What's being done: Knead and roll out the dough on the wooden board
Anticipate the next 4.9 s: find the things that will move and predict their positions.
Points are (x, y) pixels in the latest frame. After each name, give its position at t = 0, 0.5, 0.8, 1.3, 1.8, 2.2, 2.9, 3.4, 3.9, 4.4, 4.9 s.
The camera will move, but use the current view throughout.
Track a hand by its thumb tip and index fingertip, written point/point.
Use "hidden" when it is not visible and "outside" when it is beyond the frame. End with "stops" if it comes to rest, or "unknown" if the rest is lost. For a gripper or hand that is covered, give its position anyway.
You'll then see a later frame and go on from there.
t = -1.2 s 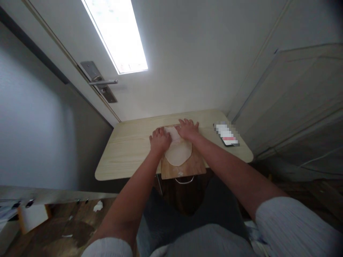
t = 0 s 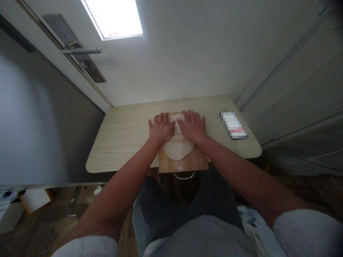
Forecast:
wooden rolling pin: (177, 132) (177, 132) (177, 133) (178, 134) (178, 136) (180, 138) (181, 143) (182, 148) (182, 153) (184, 158) (186, 164)
left hand: (174, 122)/(169, 113) (173, 125)/(169, 116) (173, 126)/(169, 118) (174, 129)/(171, 120) (174, 132)/(172, 123) (175, 135)/(173, 126) (176, 140)/(174, 131) (178, 146)/(176, 136) (180, 154)/(178, 142) (181, 163)/(179, 148) (182, 172)/(180, 155)
right hand: (179, 120)/(184, 112) (180, 122)/(184, 114) (180, 124)/(184, 114) (180, 126)/(184, 116) (182, 130)/(185, 119) (184, 133)/(186, 123) (185, 140)/(187, 129) (186, 146)/(189, 133) (188, 154)/(191, 140) (190, 163)/(193, 147) (191, 172)/(193, 155)

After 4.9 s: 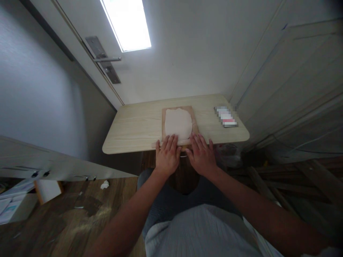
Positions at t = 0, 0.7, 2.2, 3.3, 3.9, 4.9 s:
wooden rolling pin: (183, 143) (180, 132) (176, 119) (178, 122) (181, 135) (183, 144)
left hand: (180, 149)/(179, 137) (177, 128)/(176, 121) (172, 107)/(169, 106) (173, 118)/(169, 111) (176, 133)/(174, 125) (177, 154)/(177, 141)
right hand: (188, 150)/(190, 136) (184, 129)/(185, 121) (179, 109)/(182, 104) (181, 119)/(184, 110) (184, 134)/(188, 124) (189, 155)/(190, 141)

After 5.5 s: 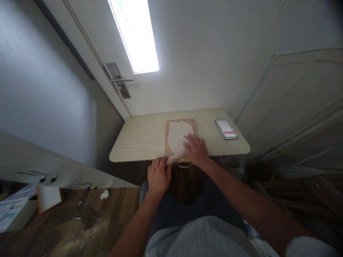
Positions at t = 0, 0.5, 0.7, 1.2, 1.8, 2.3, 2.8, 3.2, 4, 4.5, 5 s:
wooden rolling pin: (178, 154) (173, 155) (171, 153) (167, 150) (186, 145) (187, 143) (183, 138) (183, 135) (187, 144) (187, 144) (186, 136)
left hand: (170, 164)/(168, 160) (168, 165)/(165, 159) (166, 162)/(164, 157) (165, 156)/(163, 151) (180, 151)/(180, 146) (179, 137)/(174, 132) (175, 130)/(172, 128) (173, 125)/(170, 127) (182, 140)/(178, 134) (180, 134)/(178, 131) (180, 127)/(176, 125)
right hand: (185, 144)/(184, 138) (172, 139)/(174, 131) (170, 137)/(172, 130) (164, 131)/(169, 126) (193, 139)/(196, 141) (199, 134)/(202, 139) (196, 128)/(198, 133) (196, 127)/(197, 131) (201, 135)/(199, 136) (197, 134)/(198, 136) (195, 130)/(196, 130)

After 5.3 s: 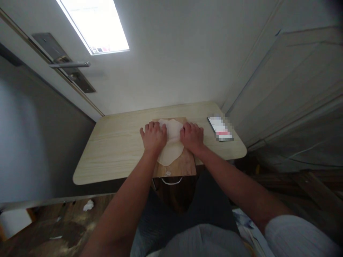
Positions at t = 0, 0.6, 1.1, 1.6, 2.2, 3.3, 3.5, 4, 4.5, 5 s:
wooden rolling pin: (173, 138) (172, 137) (173, 140) (176, 147) (181, 164) (186, 148) (185, 147) (189, 140) (199, 137) (194, 138)
left hand: (164, 126)/(160, 125) (164, 123)/(160, 124) (167, 129)/(162, 124) (171, 140)/(166, 132) (177, 162)/(171, 148) (176, 178)/(171, 164) (177, 178)/(173, 164) (175, 165)/(177, 161) (170, 127)/(168, 120) (167, 128)/(165, 122)
right hand: (183, 129)/(184, 130) (183, 128)/(183, 130) (185, 133)/(186, 134) (188, 144)/(188, 143) (190, 167)/(192, 163) (201, 158)/(203, 155) (198, 156)/(200, 153) (201, 150)/(201, 151) (207, 150)/(207, 152) (205, 152)/(206, 154)

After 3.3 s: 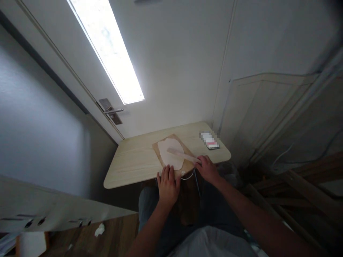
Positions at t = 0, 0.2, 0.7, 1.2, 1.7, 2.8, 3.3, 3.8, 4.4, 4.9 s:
wooden rolling pin: (184, 156) (184, 156) (186, 150) (192, 147) (189, 148) (182, 151) (183, 159) (185, 161) (188, 158) (181, 163)
left hand: (178, 177)/(174, 167) (178, 177)/(175, 167) (176, 167)/(178, 164) (172, 142)/(171, 137) (171, 143)/(169, 139) (164, 158)/(164, 152) (161, 151)/(162, 148) (177, 145)/(178, 143) (181, 138)/(180, 141) (174, 148)/(174, 145)
right hand: (196, 162)/(198, 160) (194, 161)/(195, 159) (194, 156)/(196, 157) (198, 155)/(200, 157) (196, 156)/(199, 159) (189, 158)/(191, 161) (192, 164)/(194, 167) (195, 166)/(197, 167) (196, 161)/(201, 167) (190, 169)/(194, 173)

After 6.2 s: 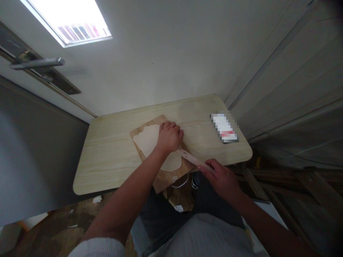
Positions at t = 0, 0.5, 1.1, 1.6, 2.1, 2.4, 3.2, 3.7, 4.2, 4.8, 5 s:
wooden rolling pin: (192, 158) (193, 156) (194, 151) (182, 148) (183, 146) (184, 143) (188, 141) (189, 137) (187, 145) (174, 151) (175, 147)
wooden cutting board with metal handle: (162, 151) (162, 151) (162, 151) (162, 151) (162, 151) (162, 151) (162, 151) (162, 151) (162, 151) (163, 164) (163, 165)
flat sheet of pale dough: (159, 146) (160, 146) (160, 146) (161, 146) (161, 146) (161, 146) (160, 145) (161, 145) (160, 149) (160, 157) (161, 157)
left hand: (183, 131)/(180, 134) (184, 128)/(180, 133) (187, 124)/(182, 129) (174, 125)/(172, 128) (177, 127)/(176, 125) (179, 124)/(174, 127) (181, 116)/(175, 124) (182, 110)/(177, 118) (181, 124)/(176, 130) (161, 128)/(161, 131) (165, 133)/(163, 129)
right hand: (201, 168)/(204, 168) (202, 164)/(207, 166) (206, 157)/(208, 163) (192, 155)/(197, 157) (194, 151)/(197, 150) (195, 147)/(198, 148) (199, 148)/(203, 144) (202, 143)/(202, 141) (198, 155)/(198, 152) (190, 159)/(190, 154) (188, 154)/(190, 147)

